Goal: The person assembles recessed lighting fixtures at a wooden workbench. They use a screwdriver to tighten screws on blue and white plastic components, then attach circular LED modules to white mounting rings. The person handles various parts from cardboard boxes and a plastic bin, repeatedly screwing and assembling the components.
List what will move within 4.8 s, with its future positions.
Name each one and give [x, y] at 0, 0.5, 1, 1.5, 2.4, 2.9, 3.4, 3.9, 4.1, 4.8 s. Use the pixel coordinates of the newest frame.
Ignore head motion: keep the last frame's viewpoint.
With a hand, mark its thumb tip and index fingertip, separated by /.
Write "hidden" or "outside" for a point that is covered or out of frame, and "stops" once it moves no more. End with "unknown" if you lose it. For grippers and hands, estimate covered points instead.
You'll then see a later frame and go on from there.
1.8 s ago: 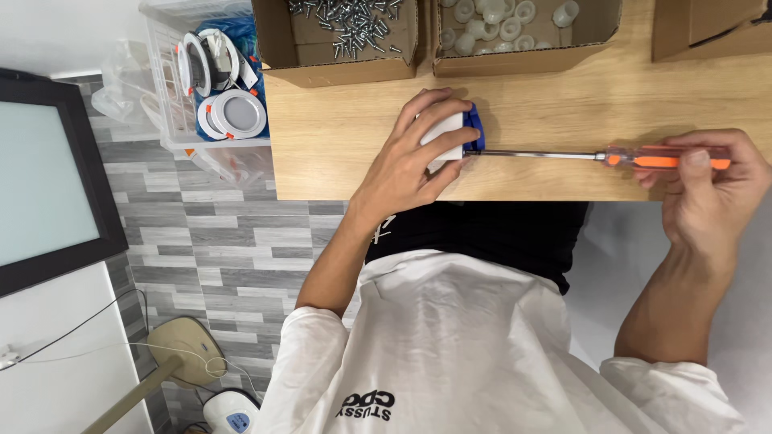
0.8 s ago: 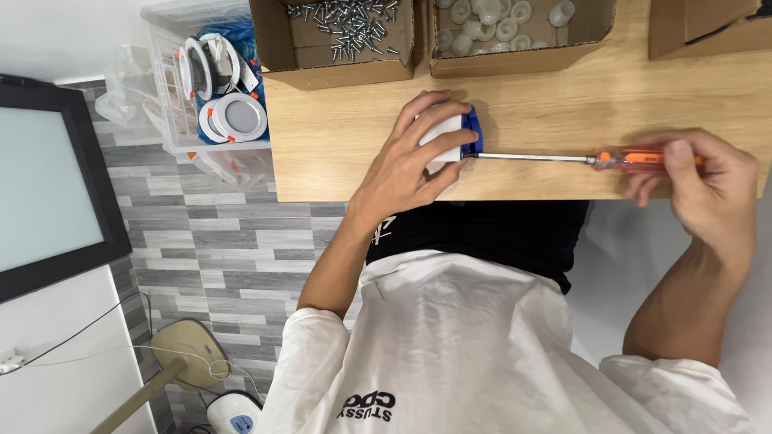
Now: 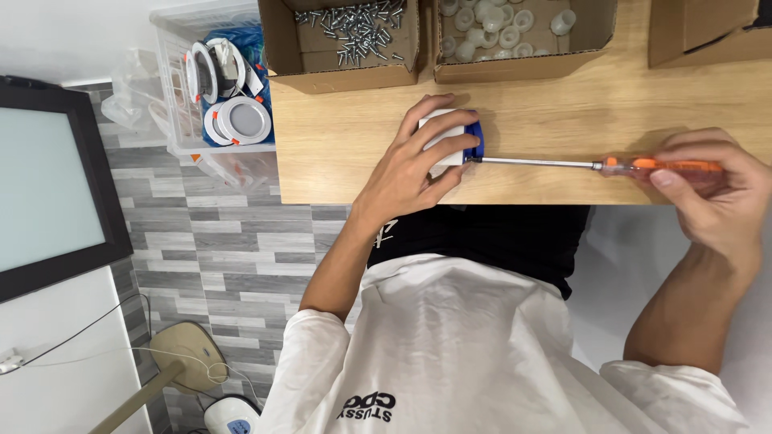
orange-handled screwdriver: [609, 166] [605, 168] [605, 170] [606, 167] [613, 164] [619, 167] [637, 150] [618, 124] [617, 120] [618, 112]
left hand: [469, 165]/[479, 150] [466, 164]/[478, 151] [466, 165]/[480, 151] [464, 163]/[476, 150] [466, 164]/[475, 154] [472, 159]/[472, 156] [471, 164]/[470, 160] [379, 40]/[354, 36] [429, 116]/[428, 110] [451, 140]/[467, 116]
right hand: [654, 170]/[666, 155] [659, 162]/[654, 164] [664, 159]/[651, 171] [670, 161]/[653, 155] [650, 192]/[689, 170] [659, 182]/[677, 172] [685, 169]/[708, 163] [640, 152]/[666, 134] [641, 145]/[653, 130] [467, 181]/[477, 118]

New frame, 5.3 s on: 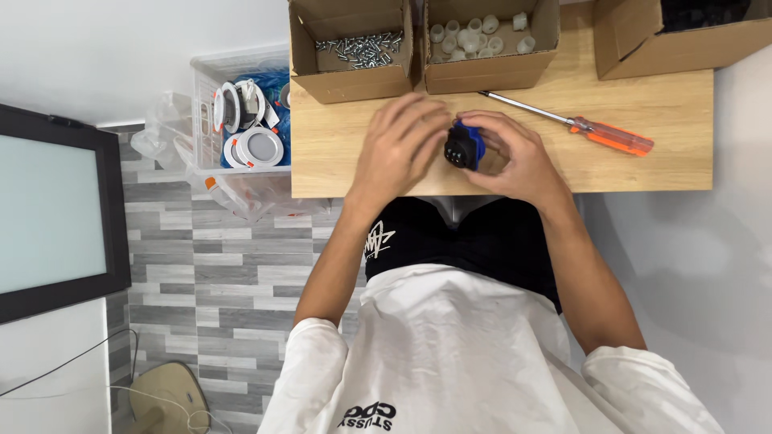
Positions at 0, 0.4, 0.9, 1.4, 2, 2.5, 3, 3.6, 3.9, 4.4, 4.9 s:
orange-handled screwdriver: [573, 123] [573, 123] [573, 123] [573, 123] [573, 123] [573, 123] [573, 123] [575, 131] [569, 171] [483, 232] [483, 231]
white plastic socket housing: [417, 132] [399, 125] stops
blue flip-lid socket with black back: [464, 146] [472, 151] [483, 153] [489, 156] [481, 156] [475, 161] [443, 221] [391, 203] [377, 180] [424, 142] [426, 149]
thin black gasket: [456, 130] [462, 136] [469, 139] [448, 115] outside hidden hidden hidden hidden hidden hidden
left hand: [449, 139]/[455, 124] [464, 142]/[470, 137] [468, 147]/[475, 143] [418, 135]/[425, 131] outside [568, 119]/[563, 111] [457, 247]/[446, 205] [386, 219]/[395, 188] [366, 178]/[385, 162] [412, 129]/[430, 124] [423, 131]/[439, 129]
right hand: [459, 178]/[464, 128] [461, 182]/[479, 128] [467, 184]/[491, 125] [471, 186]/[495, 132] [465, 190]/[479, 137] [464, 193]/[482, 139] [440, 251]/[466, 209] [571, 139]/[582, 126] [582, 189]/[581, 171] [488, 259]/[486, 223] [490, 253]/[485, 223]

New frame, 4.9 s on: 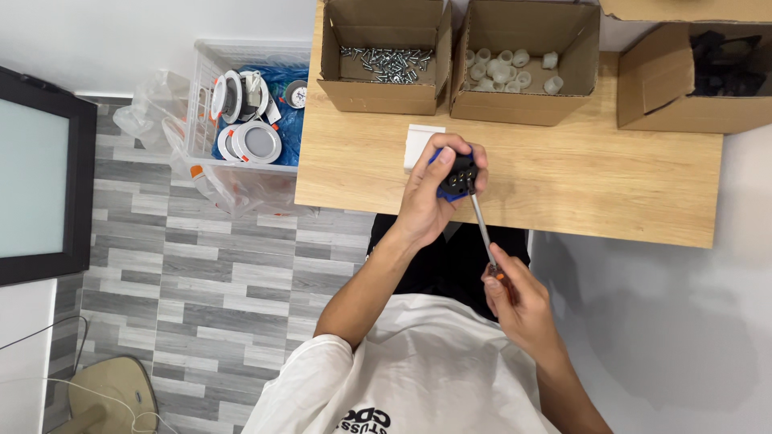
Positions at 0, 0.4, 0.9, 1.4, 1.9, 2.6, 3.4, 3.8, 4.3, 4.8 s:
orange-handled screwdriver: [492, 262] [489, 265] [488, 264] [488, 260] [484, 271] [482, 257] [473, 269] [475, 269] [497, 270] [507, 278]
blue flip-lid socket with black back: [455, 176] [457, 179] [453, 178] [455, 178] [455, 181] [452, 181] [452, 186] [445, 188] [405, 191] [427, 213]
left hand: [451, 156]/[466, 156] [452, 158]/[466, 164] [443, 154]/[457, 163] [444, 156]/[458, 163] [446, 157]/[460, 164] [441, 158]/[455, 165] [446, 163]/[458, 174] [439, 166]/[454, 173] [407, 218]/[396, 152] [437, 247]/[417, 186]
right hand: [497, 285]/[496, 254] [497, 292]/[495, 256] [494, 291]/[490, 258] [495, 281]/[492, 250] [498, 295]/[485, 257] [487, 286]/[487, 253] [477, 296]/[480, 265] [480, 296]/[480, 263] [488, 297]/[488, 287] [485, 283]/[499, 285]

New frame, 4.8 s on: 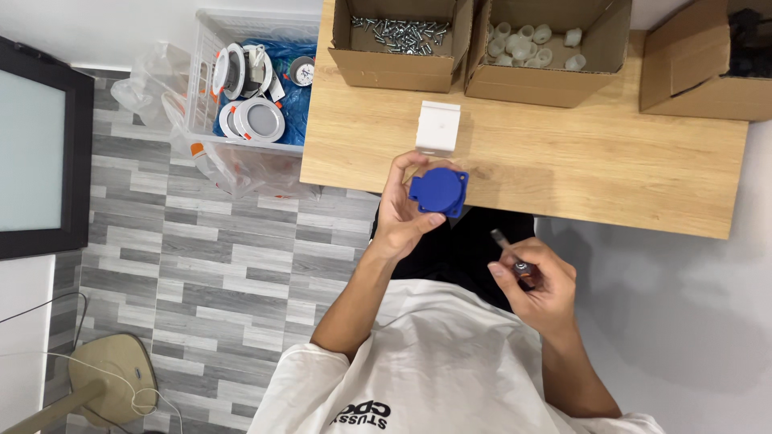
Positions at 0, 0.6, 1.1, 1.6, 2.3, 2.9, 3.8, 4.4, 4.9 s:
orange-handled screwdriver: [517, 263] [492, 266] [554, 220] [618, 150] outside outside outside outside outside
blue flip-lid socket with black back: [439, 193] [472, 212] [478, 236] [512, 217] outside outside outside outside outside
left hand: [447, 228]/[429, 164] [444, 203]/[479, 173] [452, 221]/[487, 202] [478, 198]/[519, 181] outside outside outside outside outside
right hand: [495, 267]/[509, 269] [474, 243]/[492, 212] [515, 214]/[531, 236] [588, 142]/[572, 180] outside outside outside outside outside

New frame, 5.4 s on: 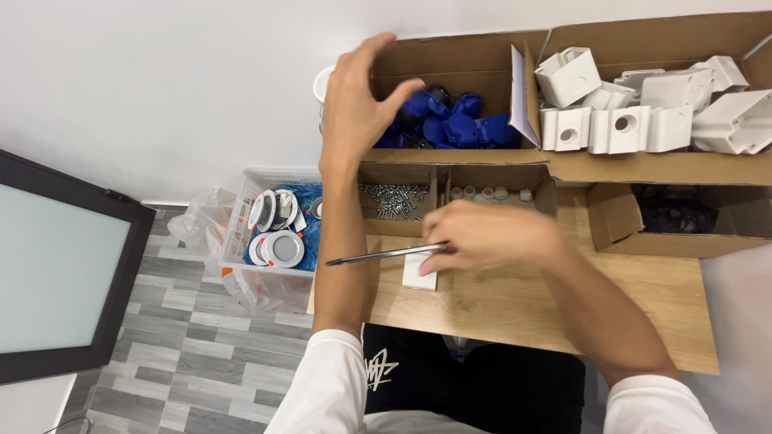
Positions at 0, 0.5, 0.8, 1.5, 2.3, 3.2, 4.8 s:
orange-handled screwdriver: [437, 247] [416, 277] [415, 276] [578, 138] [600, 137] [595, 132] hidden
white plastic socket housing: [420, 271] [415, 276] [416, 281] [506, 109] [505, 112] [511, 118] [637, 71]
left hand: [421, 87]/[395, 44] [352, 68]/[328, 38] [353, 69]/[332, 42] [467, 131]/[498, 87] [497, 192]/[453, 45] [464, 148]/[515, 173] unknown
right hand: [424, 283]/[455, 266] [434, 316]/[401, 271] [437, 303]/[410, 282] [504, 171]/[553, 50] [530, 160]/[551, 67] [527, 153]/[535, 84] [574, 133]/[564, 149]

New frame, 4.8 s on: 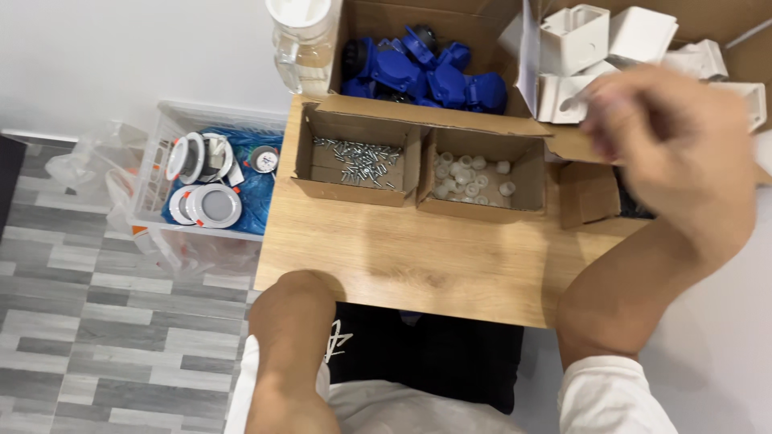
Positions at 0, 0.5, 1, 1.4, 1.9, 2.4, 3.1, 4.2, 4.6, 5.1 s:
orange-handled screwdriver: hidden [358, 252] [358, 247] [365, 243] [375, 246] [364, 249] [405, 274] stops
round white downlight cover: [216, 206] [216, 206] [216, 206] [216, 206] [221, 201] [186, 157] [577, 176] [601, 109] [573, 121] [494, 57]
grey LED downlight body with wire: hidden hidden hidden hidden hidden [196, 156] [635, 157] [635, 106] [610, 114] [660, 68]
right hand: [606, 95]/[586, 113] [368, 261]/[375, 261] [363, 255]/[372, 250] [365, 254]/[376, 247] [363, 251]/[374, 242] [364, 258]/[371, 223] [659, 232]/[620, 79] [649, 130]/[616, 48] [601, 148]/[597, 57] outside/[676, 2]

